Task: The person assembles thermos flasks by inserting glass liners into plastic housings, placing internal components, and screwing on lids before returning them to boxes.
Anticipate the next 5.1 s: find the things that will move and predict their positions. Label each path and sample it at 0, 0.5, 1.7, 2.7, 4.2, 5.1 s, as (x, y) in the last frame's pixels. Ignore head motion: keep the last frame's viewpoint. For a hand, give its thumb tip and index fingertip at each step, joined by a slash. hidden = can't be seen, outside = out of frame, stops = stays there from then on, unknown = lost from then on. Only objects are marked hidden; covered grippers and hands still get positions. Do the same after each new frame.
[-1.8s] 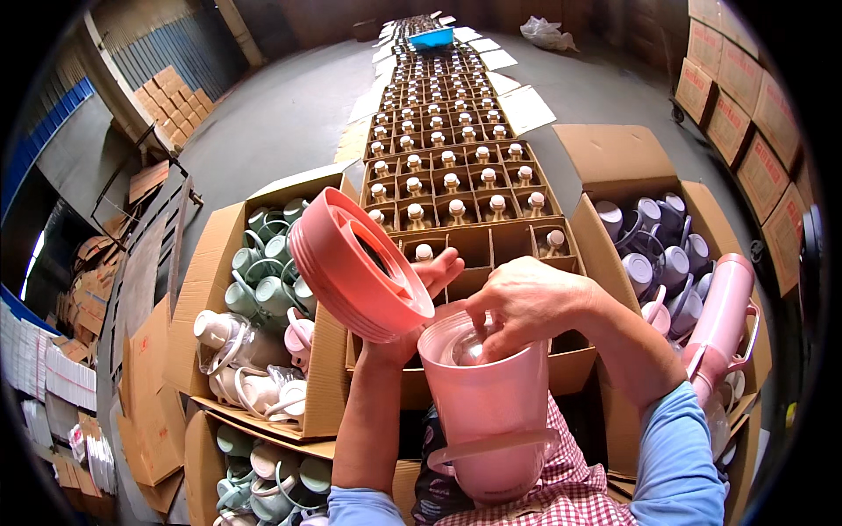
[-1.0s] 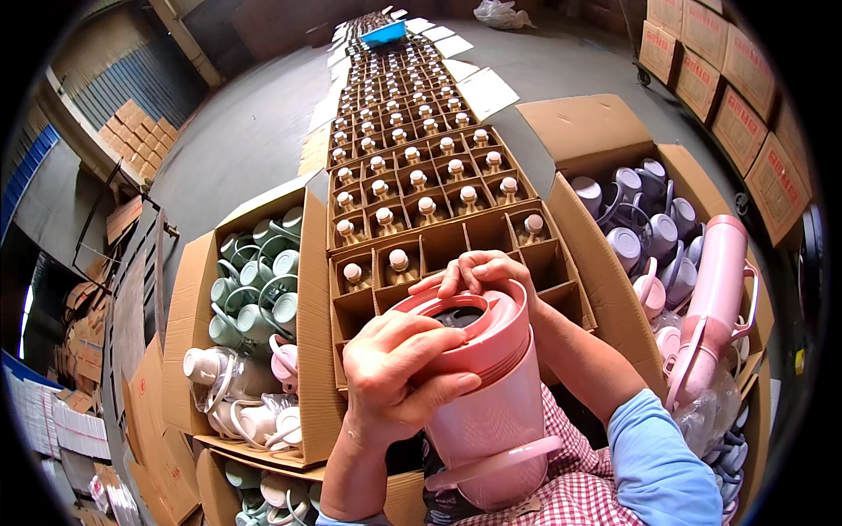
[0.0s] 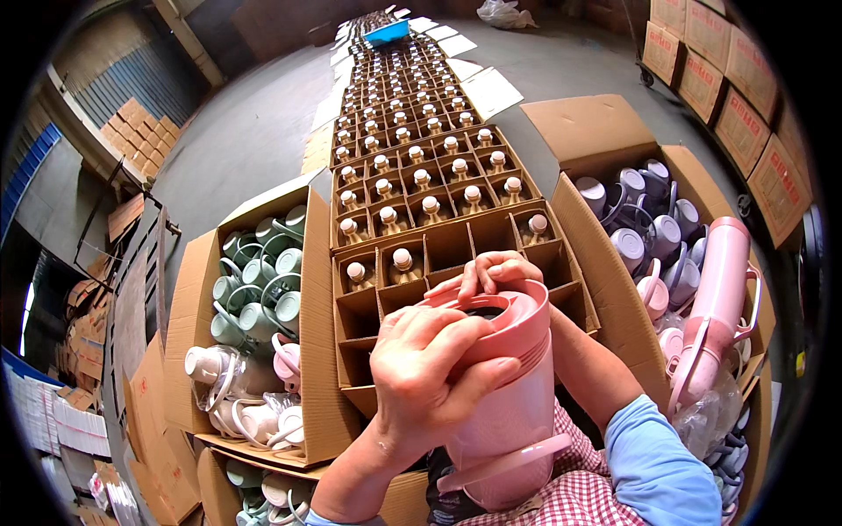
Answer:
pink thermos housing: (504, 421) (502, 424) (483, 417) (493, 442) (494, 449) (598, 507)
coral pink screw-on lid: (487, 320) (484, 326) (459, 332) (470, 327) (464, 392) (704, 476)
left hand: (510, 368)/(485, 326) (515, 379)/(484, 336) (466, 365)/(460, 330) (548, 344)/(535, 313) (401, 317)/(441, 313) (555, 367)/(568, 382)
right hand: (495, 270)/(493, 291) (501, 275)/(501, 295) (488, 237)/(446, 284) (526, 235)/(464, 258) (518, 383)/(497, 384) (684, 452)/(695, 429)

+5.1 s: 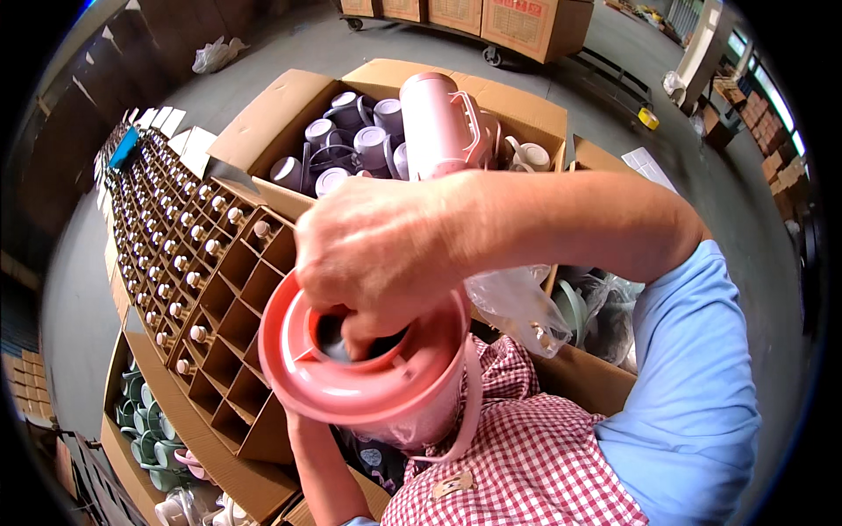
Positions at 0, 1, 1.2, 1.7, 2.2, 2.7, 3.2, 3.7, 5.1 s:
pink thermos housing: (401, 414) (450, 397) (383, 376) (342, 394) (321, 418) (321, 418) (295, 412) (220, 456) (204, 484)
coral pink screw-on lid: (360, 339) (454, 312) (322, 308) (252, 355) (257, 348) (257, 348) (198, 394) (169, 461) hidden
clear plastic bag: (608, 313) (608, 313) (608, 313) (593, 271) (267, 235) (179, 403) (197, 337) (195, 478) (219, 495)
left hand: (262, 335)/(297, 335) (327, 393)/(355, 382) (260, 386)/(290, 394) (238, 433)/(258, 412) (252, 313)/(248, 297) (247, 434)/(238, 441) (261, 439)/(265, 434) (279, 444)/(270, 455) (227, 522)/(228, 521)
right hand: (361, 324)/(365, 294) (458, 318)/(450, 291) (595, 225)/(606, 222) (603, 172)/(594, 179) (163, 266)/(164, 273) (374, 338)/(367, 343) (478, 404)/(457, 391) (318, 424)/(345, 409) (181, 428)/(165, 421)

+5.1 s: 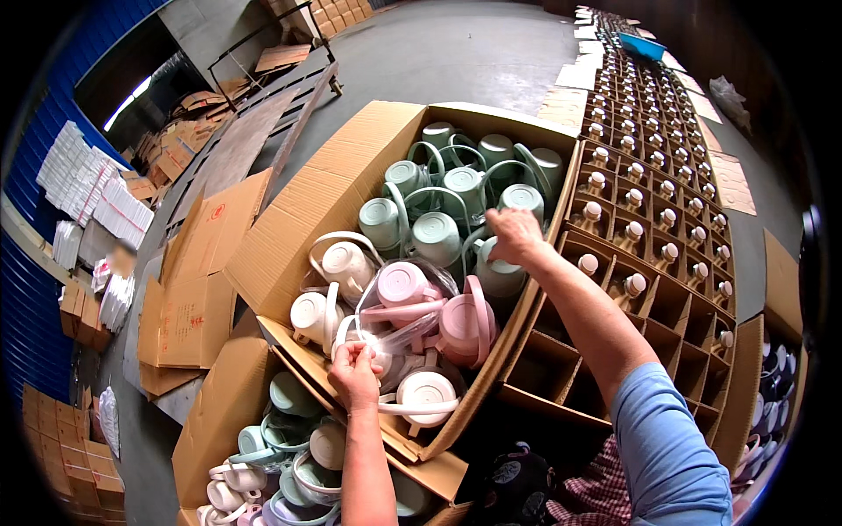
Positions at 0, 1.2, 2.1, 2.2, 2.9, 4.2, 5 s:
green thermos housing: (500, 270) (621, 481) (592, 458) (595, 463) (633, 503) (649, 486) (649, 486)
dark green screw-on lid: hidden (693, 408) (655, 355) (659, 370) (708, 451) (726, 371) (643, 275)
silvered glass liner: (722, 341) (722, 341) (722, 341) (722, 341) (722, 341) (722, 341) (725, 324)
left hand: (364, 346)/(365, 346) (617, 432)/(611, 437) (578, 417)/(585, 429) (578, 416)/(585, 430) (641, 370)/(676, 368) (733, 416)/(757, 330) (632, 290)/(649, 293)

